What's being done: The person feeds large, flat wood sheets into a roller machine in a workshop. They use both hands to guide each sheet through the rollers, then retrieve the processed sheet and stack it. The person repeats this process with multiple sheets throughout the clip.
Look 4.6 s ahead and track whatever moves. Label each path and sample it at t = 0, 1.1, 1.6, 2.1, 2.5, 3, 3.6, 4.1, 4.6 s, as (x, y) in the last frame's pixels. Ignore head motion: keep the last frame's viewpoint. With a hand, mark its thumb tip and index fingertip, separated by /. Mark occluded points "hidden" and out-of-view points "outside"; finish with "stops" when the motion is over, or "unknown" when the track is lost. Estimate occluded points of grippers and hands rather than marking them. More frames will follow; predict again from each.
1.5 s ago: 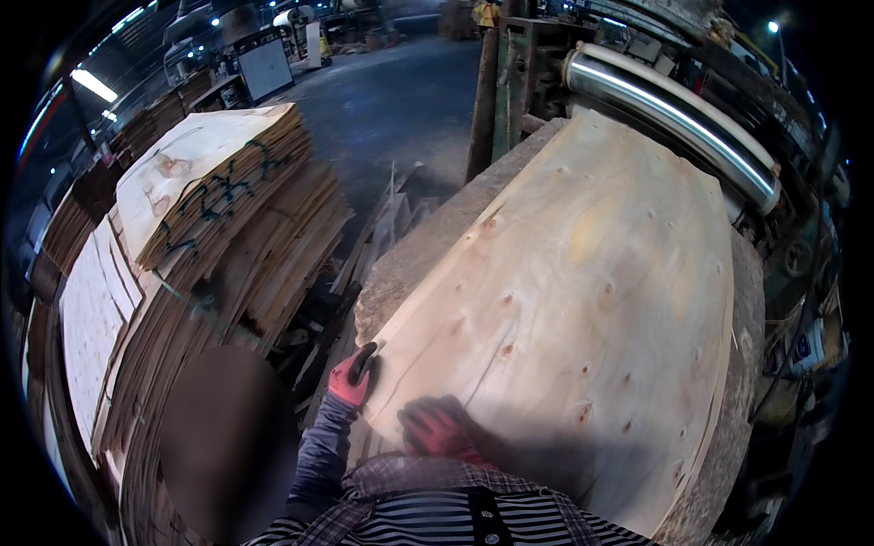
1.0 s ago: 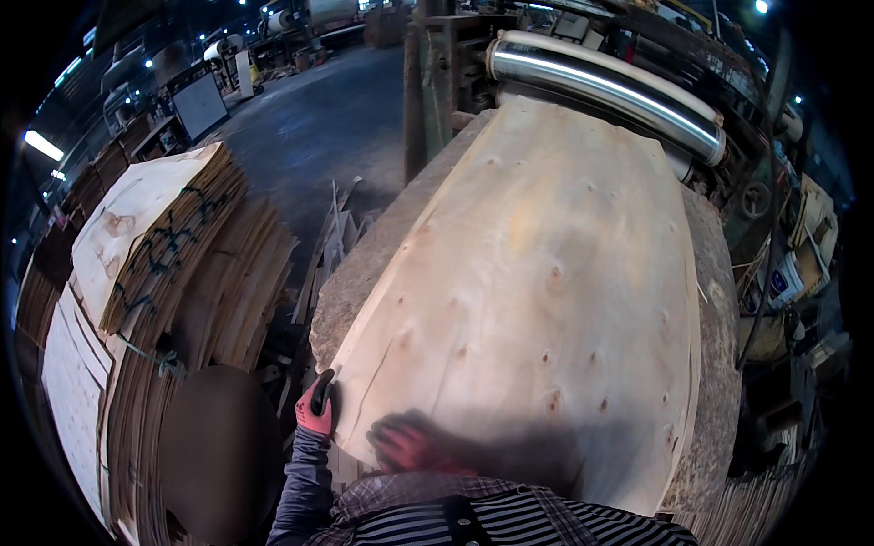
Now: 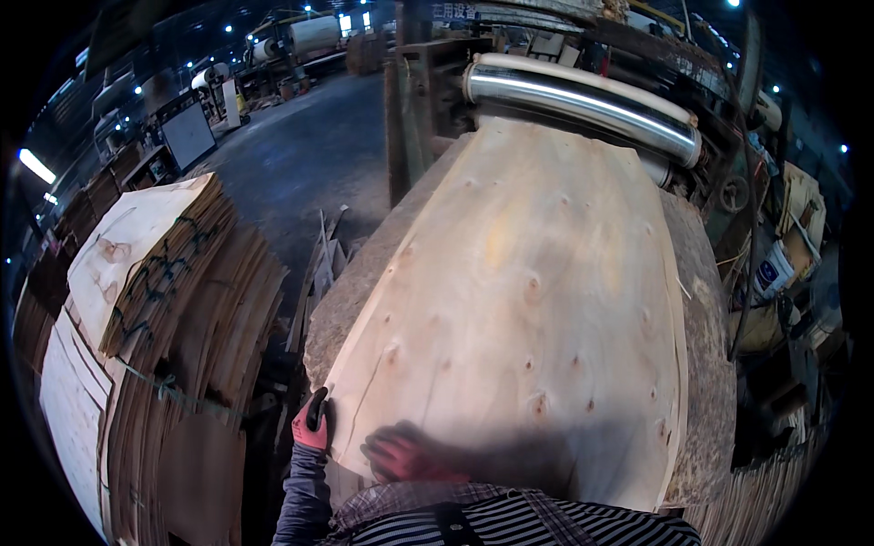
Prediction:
right hand: (376, 468)/(369, 446) (414, 473)/(397, 460) (405, 468)/(385, 453) (380, 465)/(369, 445) stops

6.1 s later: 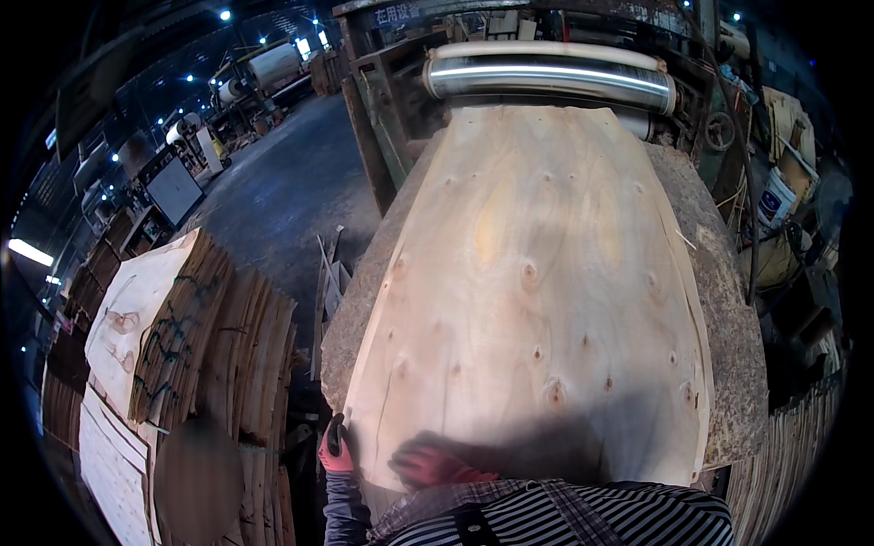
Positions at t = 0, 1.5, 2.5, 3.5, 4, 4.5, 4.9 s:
right hand: (408, 476)/(396, 462) (408, 477)/(395, 462) (406, 479)/(394, 462) (417, 481)/(404, 460) (427, 471)/(411, 455) stops

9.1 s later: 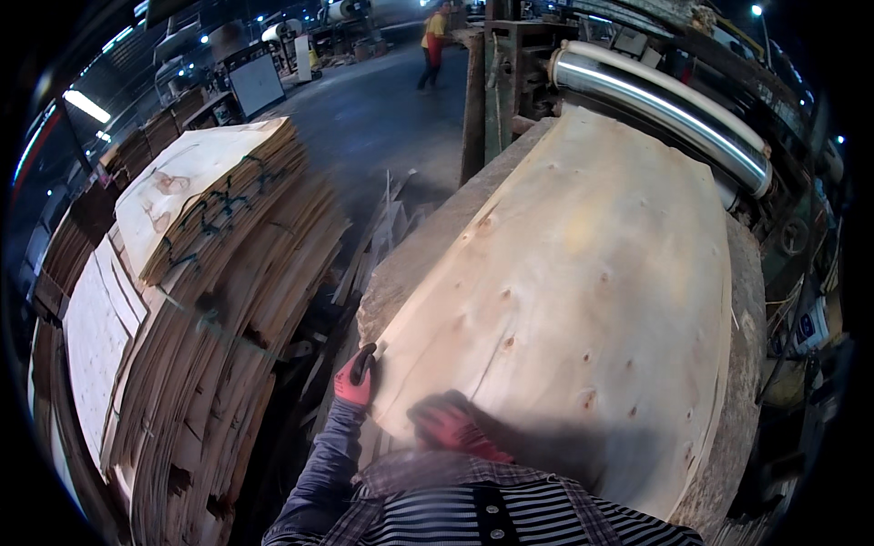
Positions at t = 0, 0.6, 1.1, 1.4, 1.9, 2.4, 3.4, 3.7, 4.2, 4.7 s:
pale wood veneer sheet with brown knots: (576, 300) (576, 300) (576, 300) (572, 310) (577, 297) (597, 333) (612, 288) (615, 287) (618, 288) (609, 283)
left hand: (370, 364)/(371, 349) (362, 364)/(364, 350) (362, 374)/(363, 353) (380, 382)/(380, 349) (382, 366)/(402, 345) (382, 397)/(414, 375) (372, 329)/(373, 316) (386, 349)/(378, 329) (388, 347)/(378, 330) (376, 342)/(372, 331)
right hand: (420, 436)/(417, 414) (418, 439)/(410, 413) (414, 441)/(409, 413) (429, 434)/(434, 401) (455, 479)/(496, 458) (536, 533)/(555, 500) (521, 423)/(543, 395) stops

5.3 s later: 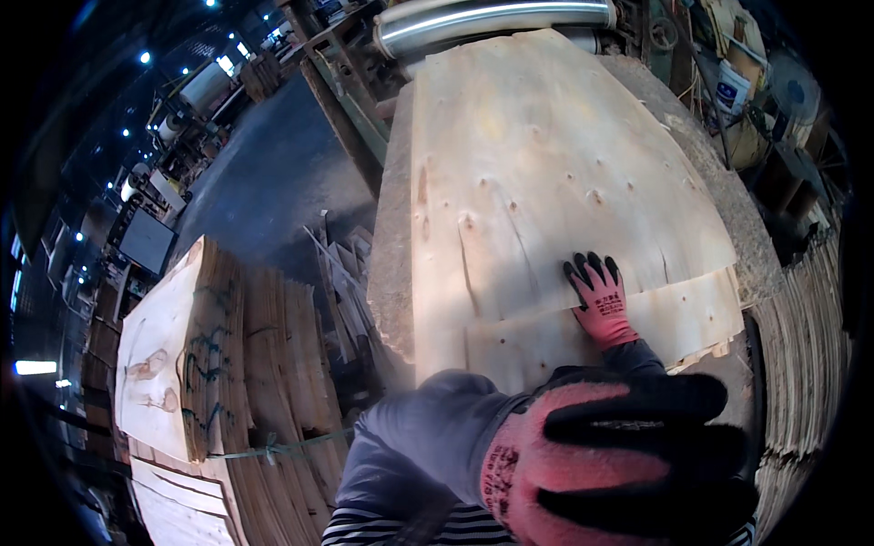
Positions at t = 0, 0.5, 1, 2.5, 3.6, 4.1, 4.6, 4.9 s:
left hand: outside (614, 456)/(650, 431) (527, 249)/(509, 190) (406, 332)/(395, 323) (425, 344)/(409, 339) (424, 347)/(409, 341) (424, 346)/(409, 341) (426, 340)/(411, 340)

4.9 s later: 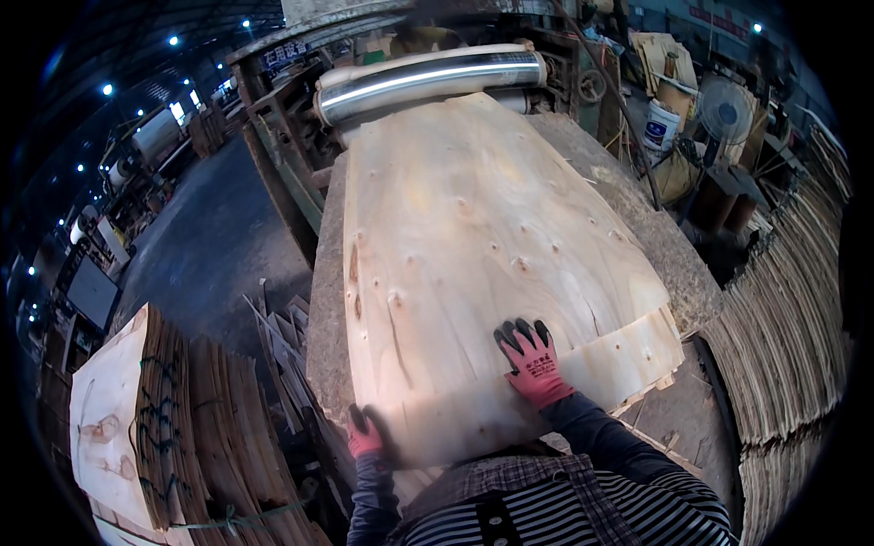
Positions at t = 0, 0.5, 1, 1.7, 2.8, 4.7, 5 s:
pale wood veneer sheet with brown knots: (481, 239) (487, 244) (448, 200) (457, 210) (451, 248) hidden hidden
pale wood veneer sheet with small knots: (606, 371) (606, 371) (606, 371) (606, 371) (606, 371) (485, 280) (469, 210)
wood veneer sheet with a long dark knot: hidden (368, 305) (368, 305) hidden hidden (365, 331) (357, 251)
left hand: (367, 413)/(353, 414) (369, 416)/(354, 414) (369, 419)/(353, 415) (367, 426)/(351, 423) (373, 426)/(351, 428) (332, 366)/(340, 351) (344, 423)/(336, 406)
right hand: (508, 376)/(503, 343) (605, 330)/(595, 296) (472, 308)/(459, 281) (471, 307)/(458, 283) (506, 394)/(480, 366) (547, 401)/(549, 366) (495, 290)/(491, 261)

